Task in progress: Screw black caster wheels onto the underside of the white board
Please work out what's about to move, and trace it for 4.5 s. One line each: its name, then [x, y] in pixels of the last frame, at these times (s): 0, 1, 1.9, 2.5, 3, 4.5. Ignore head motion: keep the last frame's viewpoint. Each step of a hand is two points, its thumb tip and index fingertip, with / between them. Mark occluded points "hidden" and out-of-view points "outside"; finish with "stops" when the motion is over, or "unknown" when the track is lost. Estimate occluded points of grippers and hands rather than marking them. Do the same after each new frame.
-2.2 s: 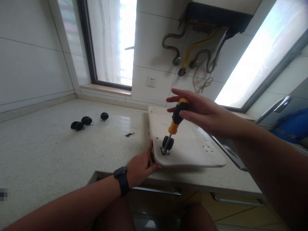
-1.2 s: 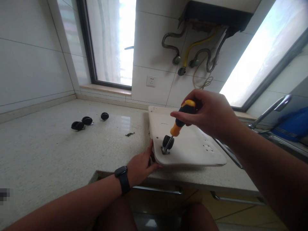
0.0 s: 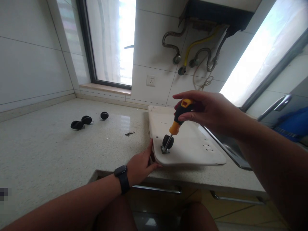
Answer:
yellow and black screwdriver: [176, 124] [175, 125] [180, 120] [185, 128] [183, 130] [170, 123]
right hand: [177, 118]/[173, 99] [173, 115]/[171, 95] [182, 107]/[185, 97] [190, 118]/[191, 100] [191, 124]/[185, 103] [167, 115]/[165, 99]

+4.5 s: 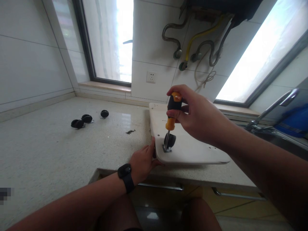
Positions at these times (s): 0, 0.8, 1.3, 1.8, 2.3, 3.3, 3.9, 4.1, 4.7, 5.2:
yellow and black screwdriver: [171, 121] [180, 125] [180, 126] [187, 118] [231, 156] [225, 164] [228, 161] [238, 162] [252, 167] [274, 170]
small black screw: hidden hidden hidden hidden hidden hidden [172, 143] [193, 157] [197, 162] [201, 157]
left hand: [165, 162]/[156, 137] [166, 164]/[157, 137] [164, 162]/[157, 138] [157, 156]/[155, 137] [127, 134]/[134, 130] [133, 134]/[135, 132] [174, 142]/[169, 141] [192, 153]/[184, 153] [194, 159]/[186, 154] [199, 155]/[189, 151]
right hand: [168, 112]/[166, 96] [174, 116]/[181, 99] [180, 115]/[182, 101] [191, 110]/[193, 90] [254, 152]/[256, 142] [245, 159]/[241, 154] [251, 158]/[245, 154] [266, 161]/[260, 156] [282, 167]/[278, 161] outside

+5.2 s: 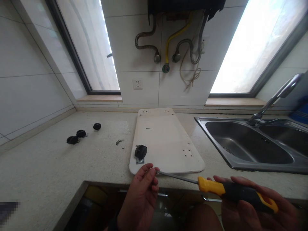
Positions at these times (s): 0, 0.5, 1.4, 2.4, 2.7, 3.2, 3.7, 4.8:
yellow and black screwdriver: [214, 187] [209, 189] [203, 180] [201, 163] [192, 150] [184, 146] [182, 144] [177, 144]
black caster wheel: [141, 152] [141, 152] [141, 152] [137, 152] [136, 152] stops
small black screw: [158, 171] [156, 170] [154, 168] [156, 153] [149, 148] [146, 148] [145, 149] [144, 151]
left hand: [155, 170]/[150, 165] [154, 168]/[148, 164] [152, 172]/[146, 163] [131, 159]/[144, 150] [129, 160]/[141, 150] [128, 160]/[140, 150] stops
right hand: [240, 197]/[259, 193] [231, 198]/[245, 195] [220, 180]/[224, 178] [218, 162]/[225, 160] [207, 147]/[219, 144] [194, 143]/[209, 136] [192, 141]/[207, 130] [186, 140]/[200, 130]

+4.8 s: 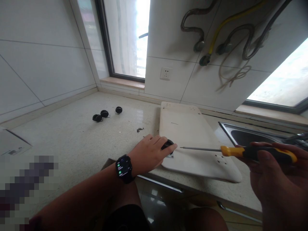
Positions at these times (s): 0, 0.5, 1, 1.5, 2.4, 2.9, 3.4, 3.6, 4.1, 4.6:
yellow and black screwdriver: [234, 151] [229, 144] [209, 139] [202, 136] [198, 134] [196, 132] [188, 126] [180, 120] [169, 111] [164, 107]
white board: [190, 138] [190, 138] [190, 138] [190, 138] [190, 138] [190, 138] [188, 139] [187, 138] [186, 135] [182, 133]
black caster wheel: [168, 146] [169, 148] [169, 148] [169, 148] [169, 149] [167, 148] [164, 143] [160, 138] [157, 133] [154, 128]
left hand: [164, 154]/[176, 145] [166, 155]/[174, 142] [166, 154]/[171, 141] [166, 154]/[171, 141] [165, 156]/[166, 144] [169, 170]/[161, 142] [164, 162]/[159, 136] [160, 156]/[158, 133] [154, 147]/[155, 133] [150, 140]/[152, 131]
right hand: [253, 151]/[283, 144] [245, 142]/[274, 133] [219, 136]/[234, 121] [209, 133]/[216, 115] [195, 128]/[199, 108] [198, 125]/[191, 103] [188, 115]/[181, 104] [186, 109]/[172, 94] [170, 99]/[164, 90] [167, 96]/[160, 84]

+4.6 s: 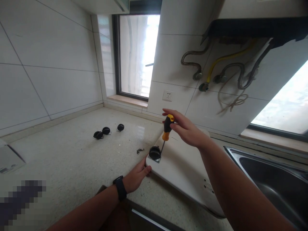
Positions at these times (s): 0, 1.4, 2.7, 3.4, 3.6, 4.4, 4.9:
yellow and black screwdriver: [166, 134] [164, 138] [165, 149] [163, 153] [163, 153] [166, 155] [161, 153]
black caster wheel: [154, 153] [153, 154] [153, 161] [155, 162] stops
left hand: [150, 166]/[153, 155] [156, 178]/[155, 157] [155, 182]/[155, 162] stops
right hand: [169, 123]/[163, 111] [167, 135]/[163, 116] [162, 147]/[169, 131] [163, 155]/[156, 141] [163, 155]/[158, 143] [156, 157]/[161, 145] [157, 158]/[158, 143]

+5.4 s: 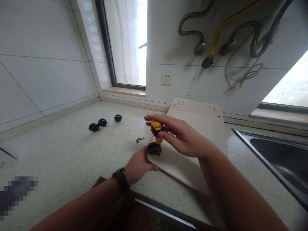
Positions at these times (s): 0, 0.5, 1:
right hand: [160, 136]/[146, 117] [154, 135]/[153, 121] [152, 139]/[152, 126]

